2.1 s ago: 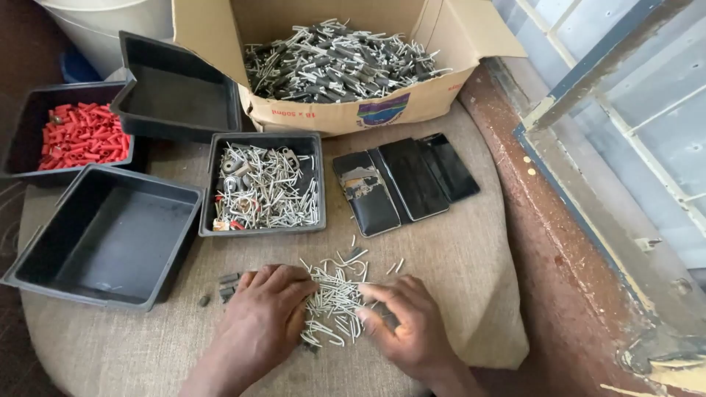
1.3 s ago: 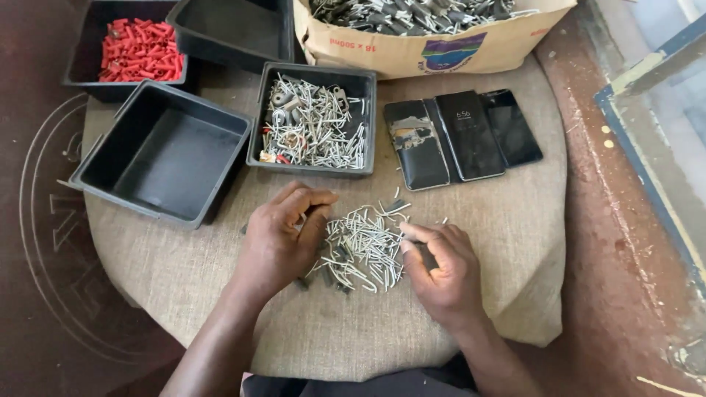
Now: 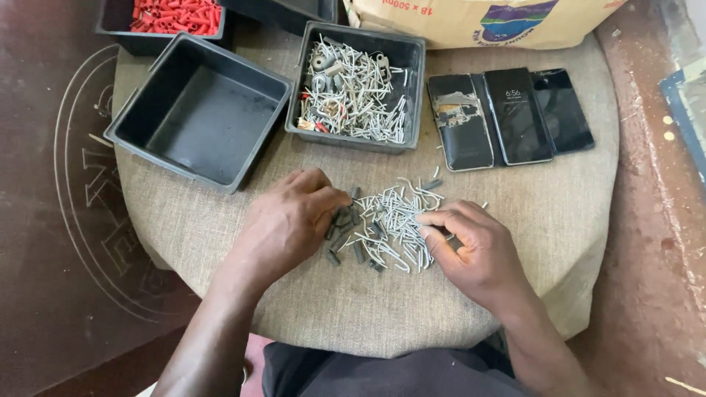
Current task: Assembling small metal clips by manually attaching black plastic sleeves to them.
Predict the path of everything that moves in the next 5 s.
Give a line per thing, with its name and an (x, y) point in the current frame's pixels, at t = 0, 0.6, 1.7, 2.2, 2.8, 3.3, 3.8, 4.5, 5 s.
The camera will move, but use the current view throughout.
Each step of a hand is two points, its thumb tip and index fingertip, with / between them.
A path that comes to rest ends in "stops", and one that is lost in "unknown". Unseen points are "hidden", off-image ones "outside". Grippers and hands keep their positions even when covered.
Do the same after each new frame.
black plastic sleeve: hidden hidden (368, 181) (390, 167) (388, 170) (382, 166) (392, 176) (405, 185) (403, 178)
left hand: (332, 204)/(345, 209) (358, 214)/(351, 215) (369, 191)/(379, 175) (394, 185)/(397, 166) (390, 184)/(389, 164) (384, 172)/(395, 158) (393, 187)/(400, 169) (407, 193)/(410, 182) (395, 181)/(405, 167)
right hand: (428, 229)/(418, 220) (444, 228)/(431, 214) (441, 230)/(426, 219) (457, 228)/(449, 212) (408, 255)/(407, 240) (407, 244)/(407, 246) (436, 206)/(426, 193) (414, 195)/(412, 184) (430, 186)/(434, 171)

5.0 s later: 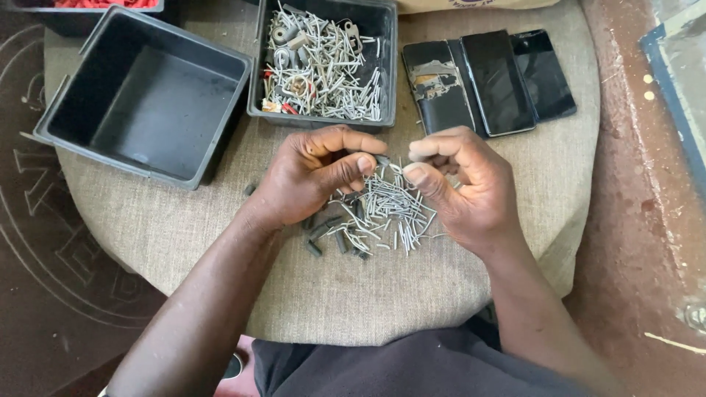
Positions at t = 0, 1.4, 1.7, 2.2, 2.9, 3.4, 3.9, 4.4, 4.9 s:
bent metal pin: hidden hidden hidden hidden hidden hidden (413, 184) (404, 164) (403, 163)
right hand: (410, 167)/(413, 150) (419, 209)/(409, 201) (431, 203)/(426, 184) (425, 184)/(413, 175) (423, 193)/(416, 188) (405, 197)/(398, 195) (436, 192)/(422, 180) (422, 172)/(416, 159) (407, 169)/(403, 152)

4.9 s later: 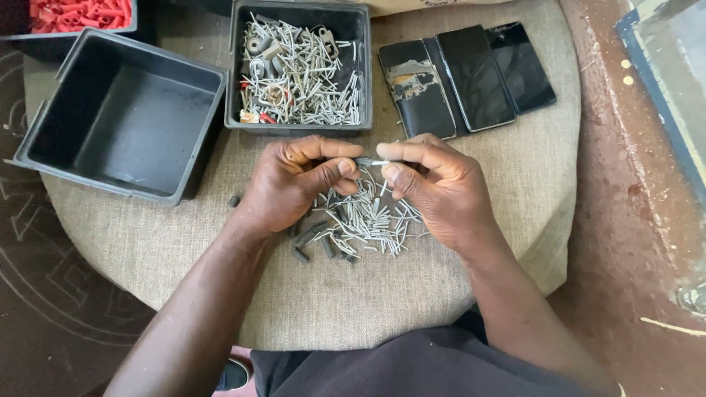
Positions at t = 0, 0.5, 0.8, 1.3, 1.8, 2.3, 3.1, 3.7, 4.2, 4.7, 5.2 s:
black plastic sleeve: (363, 162) (364, 161) (362, 157) (362, 158) (361, 156) (361, 154) (349, 141) (352, 145) (349, 145) (355, 150) (359, 155)
left hand: (350, 166)/(358, 149) (352, 166)/(360, 147) (351, 163)/(358, 145) (352, 162)/(358, 144) (352, 161)/(355, 142) (348, 156)/(352, 139) (336, 142)/(341, 124) (336, 147)/(343, 131) (337, 145)/(344, 129) (341, 152)/(347, 135) (345, 157)/(353, 139)
right hand: (385, 169)/(380, 153) (404, 152)/(412, 132) (394, 156)/(397, 142) (394, 160)/(389, 151) (391, 165)/(394, 153) (388, 158)/(386, 145) (377, 218)/(368, 207) (377, 220)/(377, 211) (360, 214)/(362, 212) (406, 175)/(400, 166) (405, 163)/(393, 161)

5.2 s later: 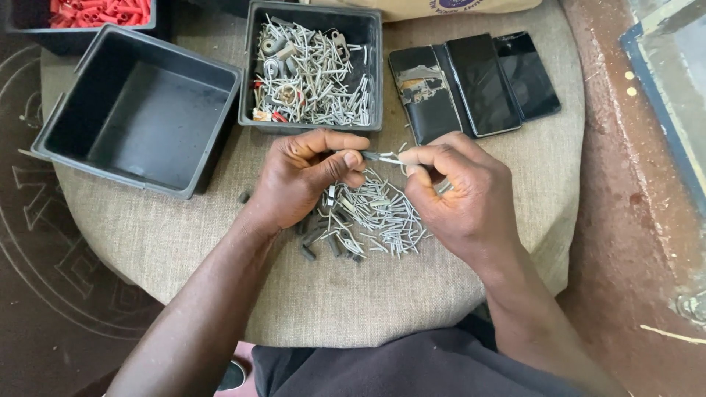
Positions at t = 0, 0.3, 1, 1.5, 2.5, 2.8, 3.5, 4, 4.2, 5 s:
black plastic sleeve: (370, 156) (373, 160) (357, 143) (358, 145) (373, 162) (375, 167) (376, 169) (372, 151) (370, 148) (362, 143)
bent metal pin: hidden hidden hidden hidden (390, 167) (392, 170) (392, 174) (402, 149) (399, 147) (385, 142)
left hand: (355, 157)/(363, 140) (358, 160)/(367, 145) (344, 145)/(351, 129) (342, 147)/(349, 130) (359, 166)/(366, 151) (364, 174)/(375, 157) (362, 173)/(373, 157) (359, 158)/(367, 140) (356, 152)/(366, 141) (349, 141)/(367, 135)
right hand: (415, 164)/(404, 162) (399, 166)/(389, 162) (383, 203)/(379, 196) (379, 217)/(378, 214) (413, 167)/(397, 166) (411, 173)/(398, 162) (405, 177)/(391, 165) (409, 165)/(396, 135) (403, 164)/(397, 126) (382, 177)/(401, 121)

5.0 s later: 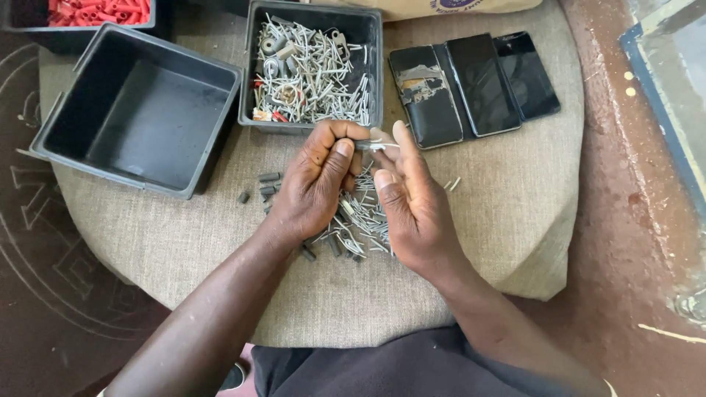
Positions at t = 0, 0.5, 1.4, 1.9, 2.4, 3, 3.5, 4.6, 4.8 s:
black plastic sleeve: (362, 146) (368, 154) (349, 138) (355, 143) (367, 155) (374, 168) (380, 186) (410, 14) hidden
bent metal pin: hidden hidden hidden (376, 220) (391, 161) (390, 170) hidden hidden hidden
left hand: (348, 144)/(367, 138) (354, 152)/(377, 145) (337, 136)/(353, 122) (344, 143)/(358, 128) (355, 155)/(374, 141) (359, 165)/(378, 155) (368, 182)/(389, 174) (316, 133)/(323, 92) (342, 148)/(352, 145)
right hand: (382, 180)/(401, 124) (394, 165)/(397, 122) (362, 229)/(363, 220) (386, 220)/(386, 219) (417, 163)/(400, 163) (398, 174)/(398, 167) (394, 196)/(396, 187) (439, 28)/(436, 9) outside

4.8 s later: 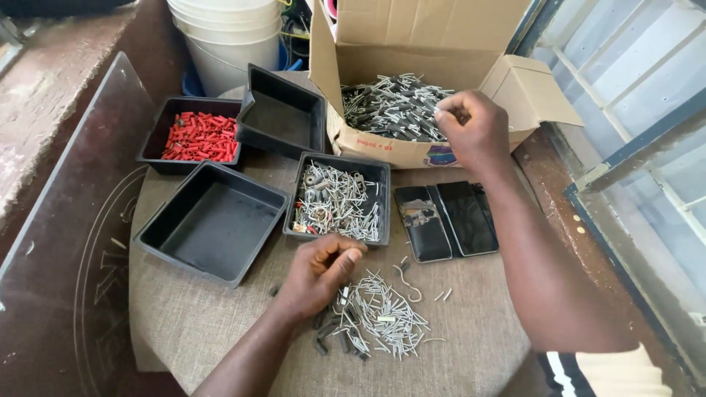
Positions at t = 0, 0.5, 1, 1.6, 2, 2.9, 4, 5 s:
black plastic sleeve: hidden hidden (318, 306) (318, 305) (320, 297) (374, 264) (369, 259) (369, 260)
left hand: (359, 255)/(366, 254) (339, 238)/(342, 252) (302, 309)/(308, 300) (314, 316)/(313, 300) (314, 303)/(318, 293) (369, 271)/(379, 260) (365, 263)/(375, 251) (365, 263)/(375, 252)
right hand: (440, 115)/(439, 107) (422, 228)/(420, 221) (425, 320)/(420, 312) (427, 318)/(421, 310) (423, 321)/(417, 312) (411, 327)/(399, 316) (380, 349)/(379, 337) (391, 339)/(399, 337)

